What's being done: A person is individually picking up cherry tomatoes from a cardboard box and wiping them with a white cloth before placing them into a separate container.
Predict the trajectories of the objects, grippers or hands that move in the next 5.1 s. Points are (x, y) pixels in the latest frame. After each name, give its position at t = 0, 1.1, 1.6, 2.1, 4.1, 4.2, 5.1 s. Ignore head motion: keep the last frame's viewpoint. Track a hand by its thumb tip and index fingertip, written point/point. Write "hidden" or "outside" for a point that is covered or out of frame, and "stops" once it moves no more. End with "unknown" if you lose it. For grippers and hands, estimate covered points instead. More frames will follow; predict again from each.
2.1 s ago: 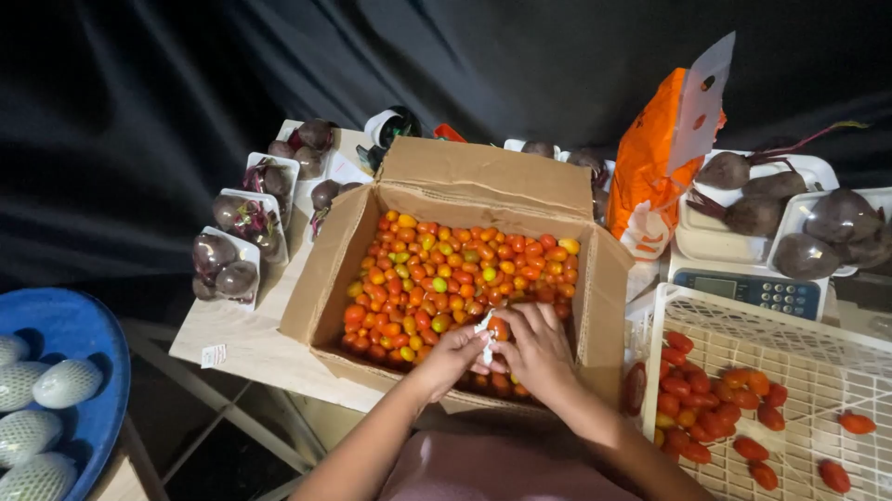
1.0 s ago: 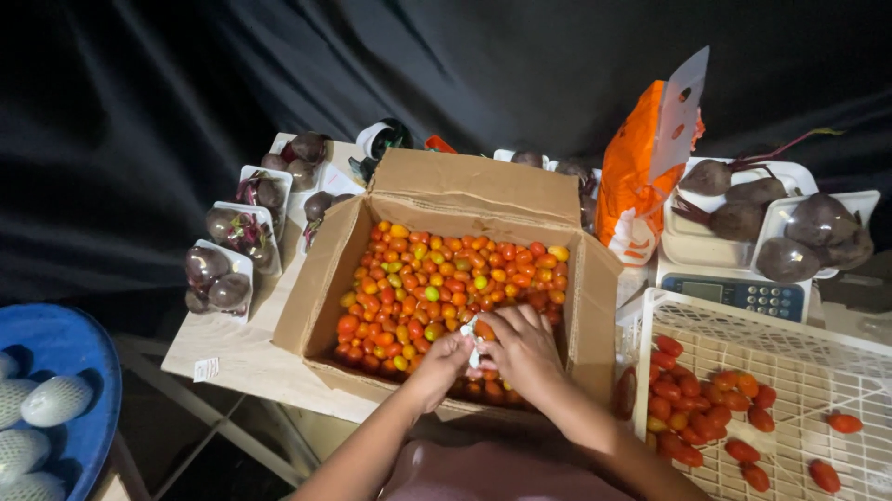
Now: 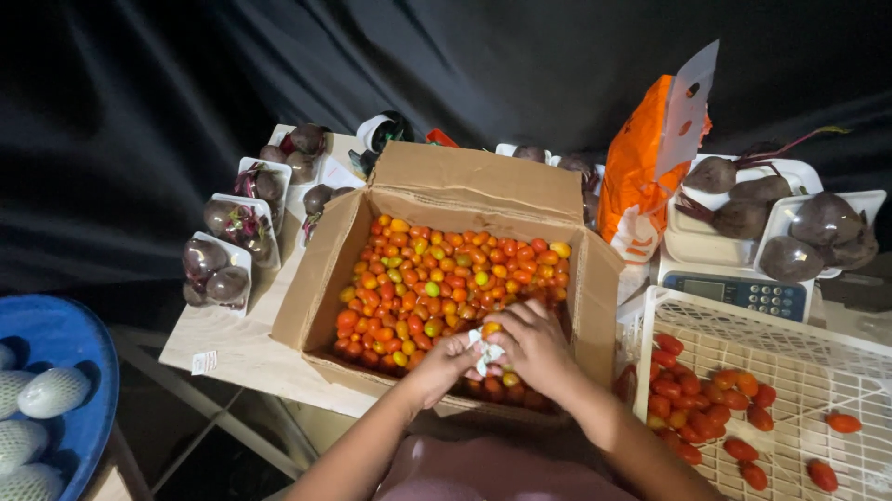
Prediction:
crumpled white cloth: (484, 351) (478, 353) (473, 340) (480, 332) (354, 295) (356, 294) (445, 328)
red-orange cherry tomato: (492, 331) (491, 342) (489, 337) (510, 341) hidden hidden hidden
left hand: (493, 341)/(499, 350) (485, 344)/(493, 355) (475, 338)/(485, 345) (482, 331)/(492, 339) (343, 298)/(363, 294) (345, 298)/(362, 296) (445, 325)/(457, 324)
right hand: (491, 337)/(488, 321) (493, 360)/(483, 329) (493, 354)/(483, 324) (533, 368)/(509, 333) (562, 349)/(567, 334) (442, 352)/(434, 336) (435, 314)/(433, 295)

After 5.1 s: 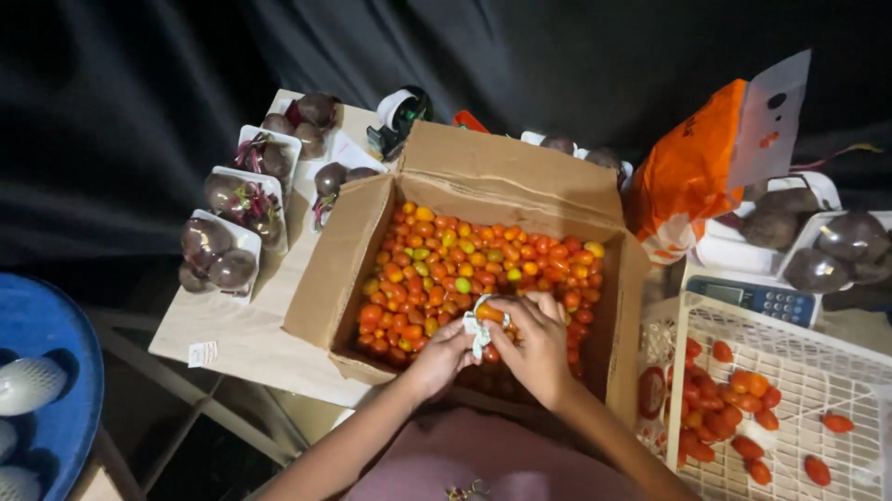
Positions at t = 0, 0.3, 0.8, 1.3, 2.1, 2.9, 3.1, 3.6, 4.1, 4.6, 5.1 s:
crumpled white cloth: (477, 330) (477, 325) (477, 329) (492, 339) (487, 335) (494, 333) (495, 339) (485, 328) (487, 329) (486, 318) (480, 318)
orange cherry tomato: (489, 315) (488, 317) (490, 325) (501, 328) (503, 330) (502, 341) (503, 336) (496, 329) (507, 316) (500, 329) (492, 331)
left hand: (479, 327)/(489, 327) (480, 328)/(489, 330) (478, 324)/(486, 334) (497, 340)/(502, 343) (490, 333)/(495, 344) (492, 341)/(502, 335) (495, 343)/(505, 335) (484, 332)/(493, 328) (481, 328)/(487, 318) (471, 314)/(491, 309) (485, 324)/(491, 317)
right hand: (487, 323)/(488, 303) (492, 325)/(490, 307) (498, 329)/(490, 314) (504, 331)/(501, 314) (511, 342)/(504, 324) (500, 346)/(494, 330) (504, 345)/(500, 329) (493, 336)/(490, 319) (522, 316)/(509, 303) (497, 341)/(495, 319) (489, 344)/(494, 321)

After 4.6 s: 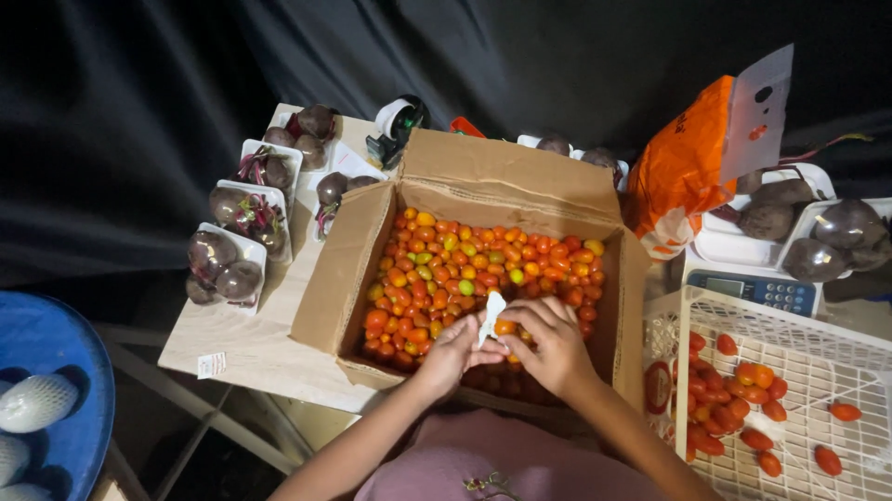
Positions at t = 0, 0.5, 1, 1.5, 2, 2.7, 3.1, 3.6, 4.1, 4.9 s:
crumpled white cloth: (491, 316) (485, 317) (484, 329) (478, 319) (478, 330) (458, 313) (390, 301) (380, 293) (394, 293) (469, 314)
orange cherry tomato: (505, 326) (498, 328) (498, 331) (496, 326) (500, 337) (612, 318) hidden hidden hidden hidden
red cherry tomato: hidden hidden hidden hidden hidden hidden hidden hidden (437, 322) (487, 323)
left hand: (476, 313)/(495, 308) (490, 323)/(495, 316) (489, 326)/(483, 326) (489, 326)/(481, 325) (494, 336)/(481, 334) (451, 307)/(457, 295) (386, 295)/(389, 291) (371, 287)/(386, 274) (387, 296)/(393, 289) (467, 314)/(474, 315)
right hand: (502, 338)/(499, 316) (495, 341)/(499, 318) (494, 343)/(495, 322) (491, 344)/(503, 310) (490, 355)/(498, 319) (617, 338)/(616, 303) (700, 340)/(721, 321) (464, 342)/(460, 334) (436, 332)/(435, 317) (491, 325)/(483, 315)

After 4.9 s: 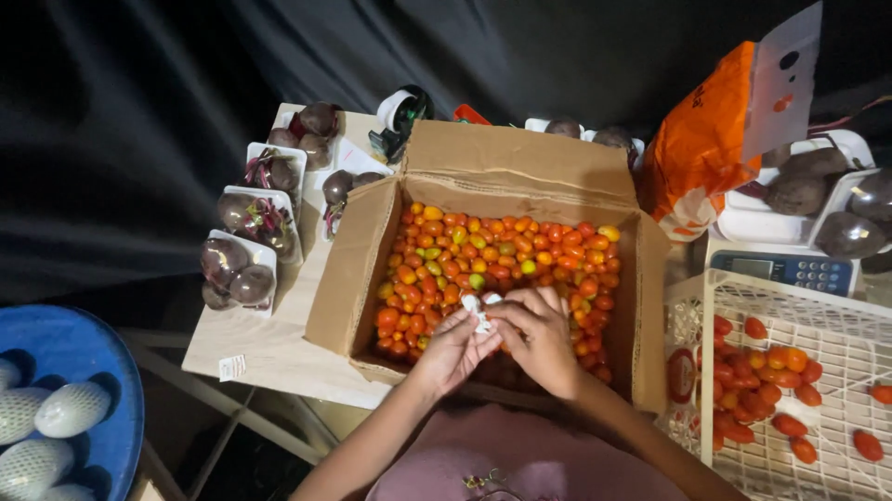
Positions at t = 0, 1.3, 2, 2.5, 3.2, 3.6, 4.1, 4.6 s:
crumpled white cloth: (478, 309) (472, 315) (486, 326) (470, 321) (479, 323) (472, 323) (469, 315) (439, 329)
red cherry tomato: (495, 319) (491, 314) (504, 328) (492, 319) (503, 321) (494, 321) (550, 306) (679, 323)
left hand: (476, 309)/(483, 310) (482, 316)/(483, 313) (495, 326)/(502, 319) (488, 323)/(490, 314) (489, 315)/(494, 314) (488, 322)/(492, 316) (469, 308)/(479, 314) (448, 323)/(456, 328)
right hand: (499, 321)/(490, 312) (491, 330)/(487, 308) (501, 317)/(498, 302) (488, 332)/(487, 307) (498, 330)/(492, 313) (490, 334)/(491, 312) (548, 315)/(556, 301) (688, 320)/(685, 310)

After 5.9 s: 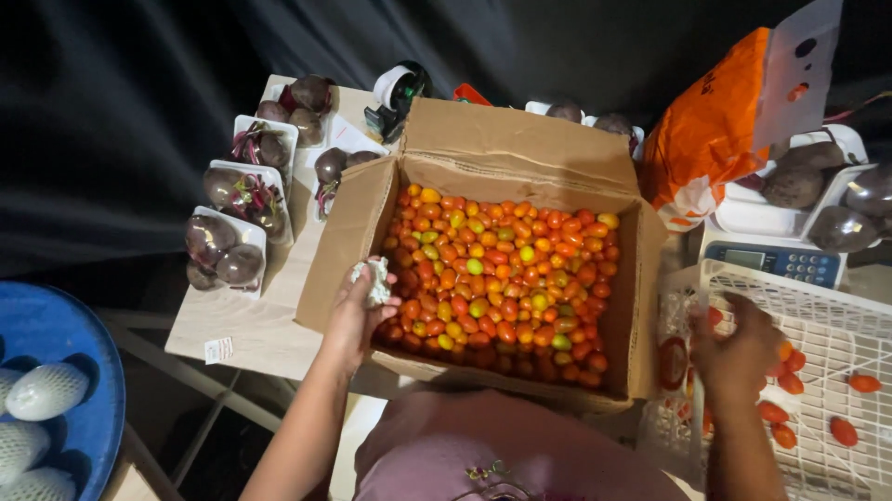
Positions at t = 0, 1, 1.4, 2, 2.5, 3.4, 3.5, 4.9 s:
crumpled white cloth: (372, 281) (380, 278) (439, 285) (482, 311) (480, 315) (477, 309) (474, 310) (485, 317)
red-orange cherry tomato: hidden hidden (509, 322) (500, 307) (506, 309) (505, 305) (505, 314) (513, 309)
left hand: (368, 267)/(378, 259) (390, 287)/(395, 272) (438, 277)/(443, 272) (495, 324)/(499, 292) (489, 308)/(490, 300) (487, 316)/(499, 316) (483, 313)/(495, 311) (497, 325)/(506, 316)
right hand: (691, 311)/(718, 297) (502, 331)/(504, 317) (506, 335)/(507, 313) (504, 318)/(500, 295) (509, 315)/(501, 298) (511, 316)/(505, 296) (511, 323)/(505, 303) (528, 311)/(521, 293)

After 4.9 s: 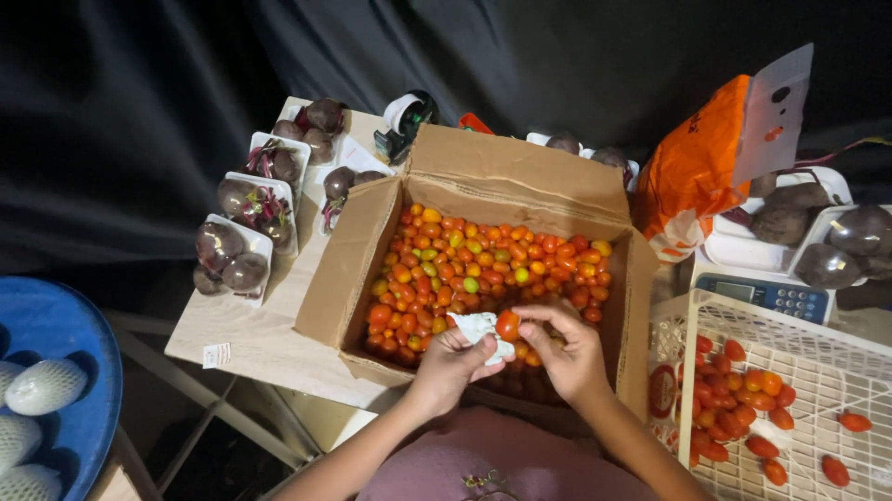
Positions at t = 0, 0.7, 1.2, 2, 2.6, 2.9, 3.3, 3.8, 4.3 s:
crumpled white cloth: (481, 334) (471, 330) (473, 327) (476, 329) (397, 276) (338, 279) (330, 292) (380, 289) (480, 296)
red-orange cherry tomato: (507, 326) (505, 337) (505, 330) (508, 339) (706, 339) hidden hidden hidden hidden
red cherry tomato: hidden hidden hidden hidden hidden hidden hidden (448, 277) (505, 294)
left hand: (492, 342)/(501, 334) (484, 334)/(489, 329) (483, 334)/(489, 322) (486, 332)/(495, 328) (396, 281)/(415, 266) (330, 283)/(348, 264) (319, 297)/(337, 274) (382, 294)/(386, 268) (488, 304)/(497, 299)
right hand: (521, 329)/(515, 311) (501, 350)/(493, 331) (505, 343)/(501, 317) (509, 346)/(501, 318) (690, 337)/(705, 335) (675, 330)/(697, 314) (401, 327)/(390, 319) (442, 289)/(438, 266) (511, 304)/(503, 283)

